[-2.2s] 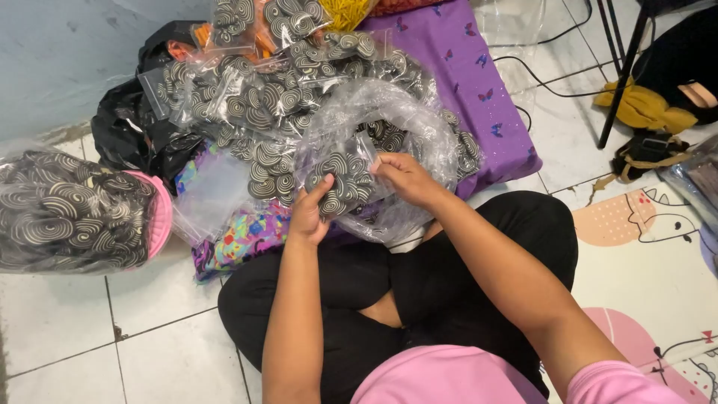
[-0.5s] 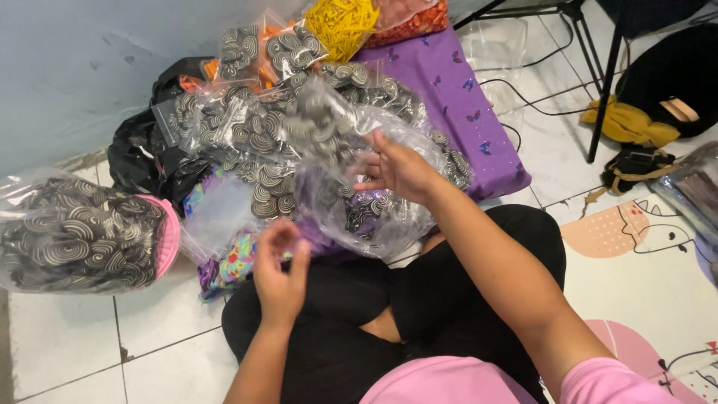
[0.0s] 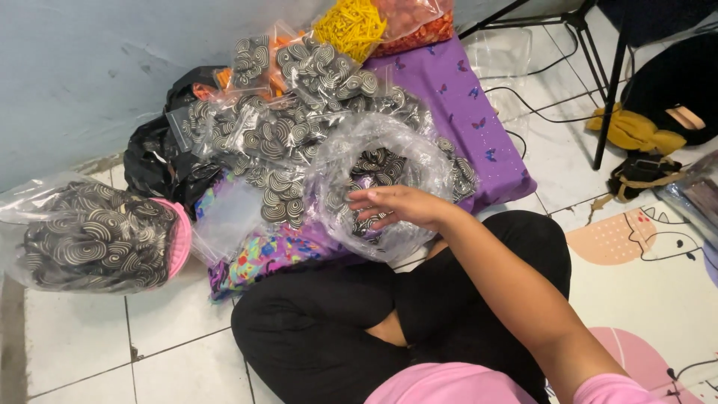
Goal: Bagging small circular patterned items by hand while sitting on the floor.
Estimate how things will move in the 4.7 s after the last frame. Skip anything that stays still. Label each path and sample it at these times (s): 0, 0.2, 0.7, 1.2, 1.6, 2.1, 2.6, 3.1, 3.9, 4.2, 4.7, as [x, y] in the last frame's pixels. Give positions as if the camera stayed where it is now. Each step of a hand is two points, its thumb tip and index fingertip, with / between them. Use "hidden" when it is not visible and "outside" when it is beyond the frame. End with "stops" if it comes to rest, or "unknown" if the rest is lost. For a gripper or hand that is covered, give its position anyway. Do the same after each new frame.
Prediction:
small clear zip bag: hidden hidden hidden [227, 220] [228, 216] [344, 189] [339, 204] [342, 196] [353, 219] stops
right hand: [367, 192]/[350, 194] [371, 190]/[354, 191] [379, 191]/[363, 189] [380, 190]/[367, 190] [372, 209]/[359, 198] [368, 206]/[363, 191] [367, 207]/[371, 191] [373, 210]/[368, 201] [371, 219]/[368, 205] [382, 215]/[385, 181] [361, 167]/[377, 149]

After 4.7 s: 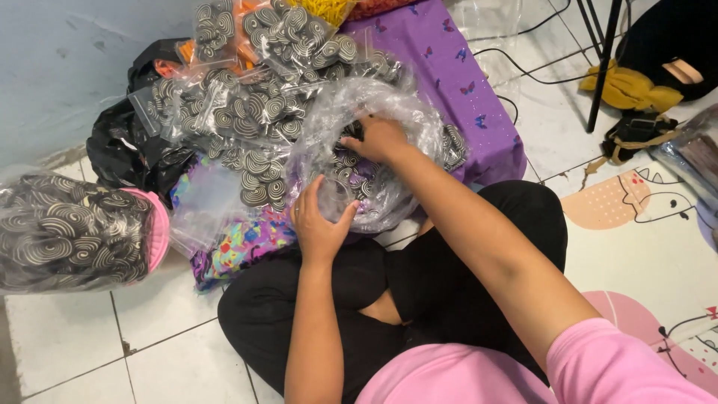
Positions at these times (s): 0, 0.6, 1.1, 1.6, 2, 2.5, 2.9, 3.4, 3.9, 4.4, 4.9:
small clear zip bag: [332, 198] [328, 199] [333, 201] [328, 199] [331, 193] [332, 186] [325, 179] [318, 193] [313, 185] stops
round black-and-white spiral cracker: hidden hidden hidden [363, 168] [351, 179] [337, 190] [327, 195] [316, 209] [298, 207] [303, 206] [304, 206]
left hand: [358, 207]/[322, 177] [356, 207]/[315, 179] [363, 206]/[318, 181] [355, 202]/[307, 178] [358, 199]/[318, 168] [358, 197]/[321, 162] [322, 197]/[312, 185] [333, 200]/[330, 194] [304, 193]/[303, 194] [307, 192]/[309, 193] [309, 193]/[311, 194]
right hand: [342, 145]/[359, 125] [369, 171]/[358, 155] [361, 160]/[357, 157] [345, 168]/[343, 162] [345, 174]/[344, 170] [343, 182]/[336, 182] [350, 170]/[344, 179] [343, 211]/[339, 204] [358, 191]/[357, 181] [361, 189]/[361, 186] [368, 151]/[363, 138]

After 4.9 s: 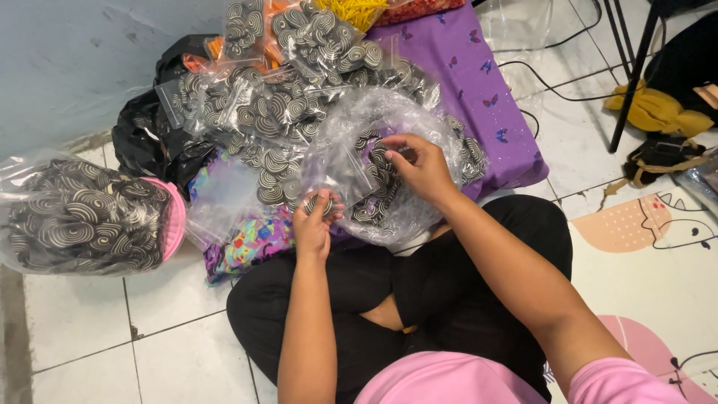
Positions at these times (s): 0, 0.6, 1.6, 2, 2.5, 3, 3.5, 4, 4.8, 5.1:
round black-and-white spiral cracker: [319, 204] [322, 206] [324, 207] [323, 206] [320, 206] [325, 205] [321, 206] [325, 212] [332, 211] [333, 209]
round black-and-white spiral cracker: hidden [377, 167] [379, 170] [371, 173] [361, 177] [352, 180] [351, 185] [354, 190] [352, 189] [344, 183]
left hand: [324, 192]/[326, 193] [330, 192]/[333, 193] [332, 195]/[335, 195] [330, 194]/[333, 195] [325, 193]/[331, 194] [331, 193]/[335, 192] [329, 196]/[333, 188] [342, 211]/[342, 198] [345, 204]/[340, 192] [350, 205]/[348, 197]
right hand: [387, 155]/[384, 141] [381, 161]/[378, 153] [378, 170]/[379, 161] [380, 168]/[377, 159] [388, 155]/[384, 151] [375, 170]/[374, 159] [371, 181]/[370, 166] [380, 176]/[368, 172] [374, 194]/[362, 178] [363, 198]/[357, 178]

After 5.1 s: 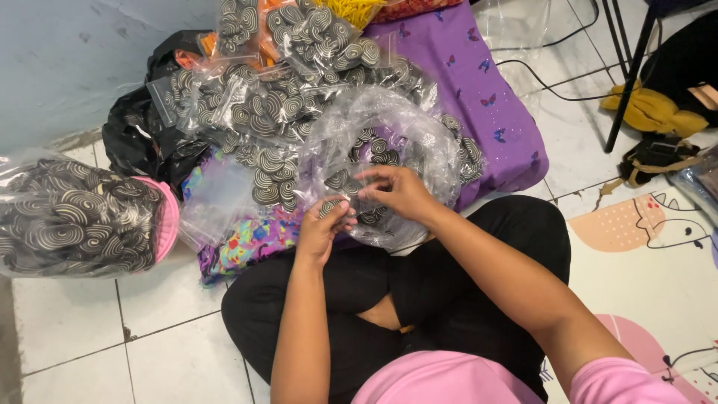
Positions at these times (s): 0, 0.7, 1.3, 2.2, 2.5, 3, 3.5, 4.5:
round black-and-white spiral cracker: [330, 209] [333, 212] [339, 220] [339, 220] [340, 221] [332, 214] stops
round black-and-white spiral cracker: [341, 183] [347, 186] [340, 190] [336, 196] [331, 200] [313, 199] [310, 199] [316, 200]
round black-and-white spiral cracker: hidden hidden hidden hidden hidden hidden [382, 178] [364, 186]
left hand: [346, 205]/[344, 197] [346, 210]/[342, 197] [351, 205]/[342, 191] [350, 203]/[343, 196] [350, 202]/[343, 194] [332, 193]/[333, 186] [329, 192]/[328, 183] [336, 197]/[336, 188]
right hand: [360, 198]/[354, 178] [363, 202]/[355, 181] [362, 195]/[357, 179] [361, 199]/[354, 184] [357, 201]/[349, 190] [379, 168]/[369, 159] [378, 188]/[381, 176] [371, 186]/[369, 180]

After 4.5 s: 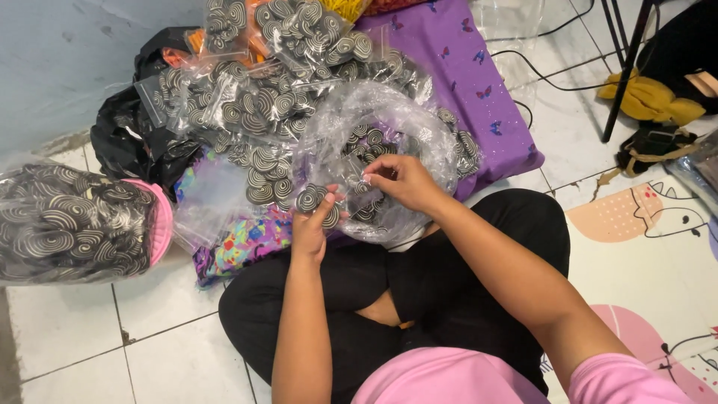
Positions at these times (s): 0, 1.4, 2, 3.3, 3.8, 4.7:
round black-and-white spiral cracker: [312, 199] [313, 199] [299, 198] [321, 201] [318, 200] [295, 197]
round black-and-white spiral cracker: [360, 184] [345, 210] [333, 201] [351, 213] [346, 209] hidden
round black-and-white spiral cracker: hidden hidden [365, 201] [352, 189] [338, 194] [318, 189]
left hand: [332, 195]/[332, 186] [336, 197]/[332, 186] [318, 190]/[318, 184] [343, 197]/[339, 187] [341, 197]/[339, 194] [316, 191]/[310, 182]
right hand: [367, 183]/[364, 178] [355, 211]/[345, 195] [364, 206]/[360, 195] [361, 181]/[357, 171] [372, 173]/[351, 185] [359, 196]/[361, 179]

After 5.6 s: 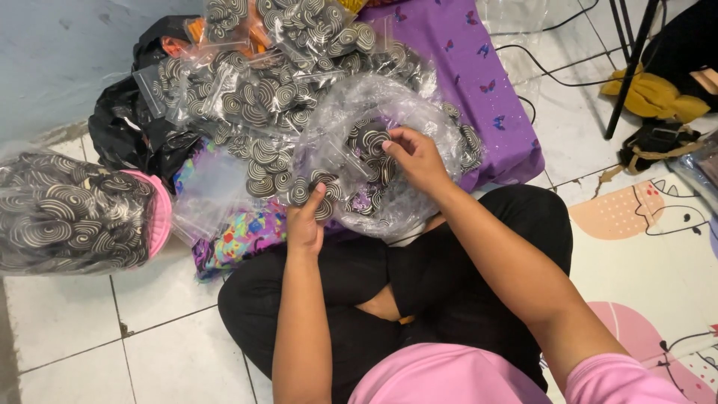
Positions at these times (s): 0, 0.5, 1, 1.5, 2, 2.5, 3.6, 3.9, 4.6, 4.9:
round black-and-white spiral cracker: [375, 143] [362, 175] [363, 184] [363, 181] [358, 179] [357, 181] [337, 182] [328, 178] stops
round black-and-white spiral cracker: hidden hidden hidden hidden hidden hidden hidden [376, 171] [374, 162] [367, 147]
left hand: [323, 186]/[313, 173] [329, 189]/[320, 172] [331, 189]/[324, 174] [330, 190]/[327, 176] [327, 191]/[326, 178] [331, 189]/[330, 176] [323, 183]/[327, 180] [313, 182]/[317, 178] stops
right hand: [384, 145]/[382, 137] [377, 170]/[364, 160] [375, 177]/[361, 165] [371, 168]/[362, 161] [378, 162]/[376, 151] [363, 173]/[364, 162] [374, 159]/[359, 161] [374, 184]/[366, 150] [370, 167]/[368, 161] [380, 144]/[381, 132]

